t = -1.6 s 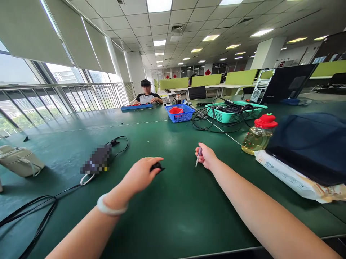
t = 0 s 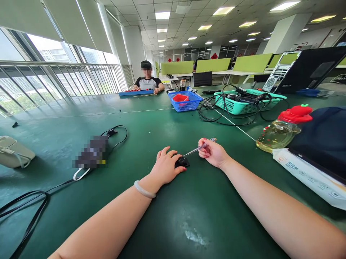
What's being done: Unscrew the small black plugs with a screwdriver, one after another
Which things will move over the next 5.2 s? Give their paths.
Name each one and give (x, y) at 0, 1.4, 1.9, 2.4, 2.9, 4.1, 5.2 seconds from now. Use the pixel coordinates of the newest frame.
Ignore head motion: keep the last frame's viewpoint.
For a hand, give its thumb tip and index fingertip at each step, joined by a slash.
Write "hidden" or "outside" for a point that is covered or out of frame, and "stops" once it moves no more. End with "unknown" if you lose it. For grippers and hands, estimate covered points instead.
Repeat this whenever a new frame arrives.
left hand: (186, 168)/(182, 157) (181, 165)/(181, 156) stops
right hand: (200, 138)/(203, 146) (202, 144)/(203, 152) (201, 141)/(201, 151) (200, 146)/(201, 152) (199, 148)/(204, 155) (199, 148)/(202, 155) (198, 139)/(202, 151)

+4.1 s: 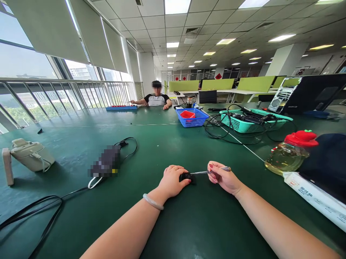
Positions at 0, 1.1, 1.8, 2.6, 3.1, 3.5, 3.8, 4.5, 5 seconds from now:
slim screwdriver with clear handle: (210, 171) (210, 169) (211, 170) (205, 165) (207, 166) stops
right hand: (209, 165)/(211, 173) (208, 157)/(211, 169) (209, 161)/(212, 170) (208, 166)/(203, 163) (210, 163)/(205, 166) (209, 164)/(209, 167) (209, 163)/(209, 167) (210, 161)/(214, 149) (217, 160)/(214, 149)

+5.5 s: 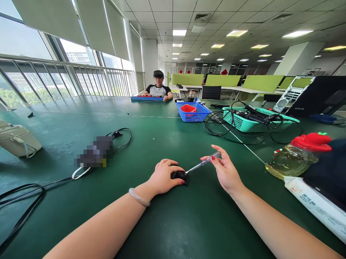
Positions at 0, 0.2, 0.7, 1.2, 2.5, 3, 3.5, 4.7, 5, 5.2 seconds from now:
right hand: (212, 155)/(210, 147) (211, 155)/(210, 150) (209, 156)/(210, 155) (208, 157)/(208, 155) (210, 157)/(209, 159) (210, 157)/(208, 156) (212, 156)/(210, 157) (212, 156)/(211, 158) (211, 157)/(209, 159) (210, 157)/(207, 160)

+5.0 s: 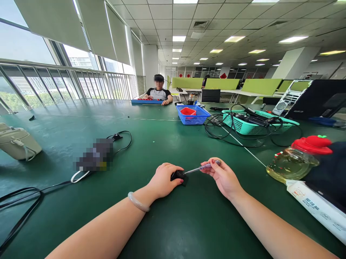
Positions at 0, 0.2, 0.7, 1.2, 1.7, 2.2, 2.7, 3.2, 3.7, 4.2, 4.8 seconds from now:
slim screwdriver with clear handle: (202, 168) (202, 168) (202, 169) (204, 169) (207, 172) (206, 172) (207, 174) (204, 192) (198, 200) (201, 196) (197, 198)
right hand: (211, 160)/(209, 163) (210, 160)/(207, 163) (210, 161)/(202, 167) (214, 158)/(206, 168) (213, 161)/(210, 173) (209, 163)/(207, 173) (208, 166)/(206, 176) (198, 195)/(199, 199) (189, 211)/(193, 203) (193, 196)/(197, 200) (187, 202)/(192, 201)

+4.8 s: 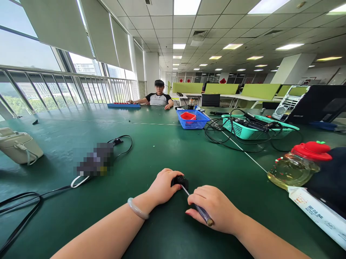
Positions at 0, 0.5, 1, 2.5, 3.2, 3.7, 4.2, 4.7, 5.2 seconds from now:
slim screwdriver with clear handle: (197, 204) (199, 203) (201, 202) (205, 191) (204, 192) (206, 182) (208, 181) (211, 187) (204, 186)
small black plug: (180, 182) (180, 182) (180, 181) (181, 185) (182, 186) stops
small black plug insert: hidden hidden (184, 178) (192, 169) stops
left hand: (180, 187)/(184, 177) (182, 187)/(185, 176) (181, 188)/(185, 176) (184, 192)/(186, 179) (184, 193)/(187, 180) (185, 194)/(187, 180) (187, 198)/(189, 183) (187, 197)/(189, 183) (188, 195)/(191, 183)
right hand: (187, 208)/(192, 208) (192, 200)/(194, 206) (194, 198)/(195, 205) (201, 188)/(198, 194) (200, 189)/(198, 197) (200, 176)/(199, 184) (205, 173)/(202, 182) (207, 182)/(203, 190) (198, 182)/(195, 190)

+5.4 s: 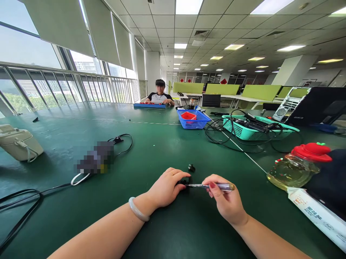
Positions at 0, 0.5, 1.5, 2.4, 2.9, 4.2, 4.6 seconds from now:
slim screwdriver with clear handle: (210, 186) (209, 168) (206, 171) (214, 171) (212, 174) stops
small black plug: (183, 183) (184, 187) (182, 186) (178, 181) (178, 182) (181, 188) (176, 190)
small black plug insert: (191, 168) (191, 168) (191, 168) (195, 175) (194, 180) hidden hidden
left hand: (184, 186)/(191, 178) (173, 178)/(182, 175) (186, 192)/(191, 184) (183, 184)/(184, 177) (185, 186)/(185, 179) (187, 192)/(186, 187) (179, 194)/(180, 190)
right hand: (208, 181)/(202, 187) (206, 167)/(203, 166) (204, 169)/(200, 168) (214, 164)/(209, 171) (213, 166)/(206, 174) (219, 164)/(211, 173) (219, 165)/(211, 174)

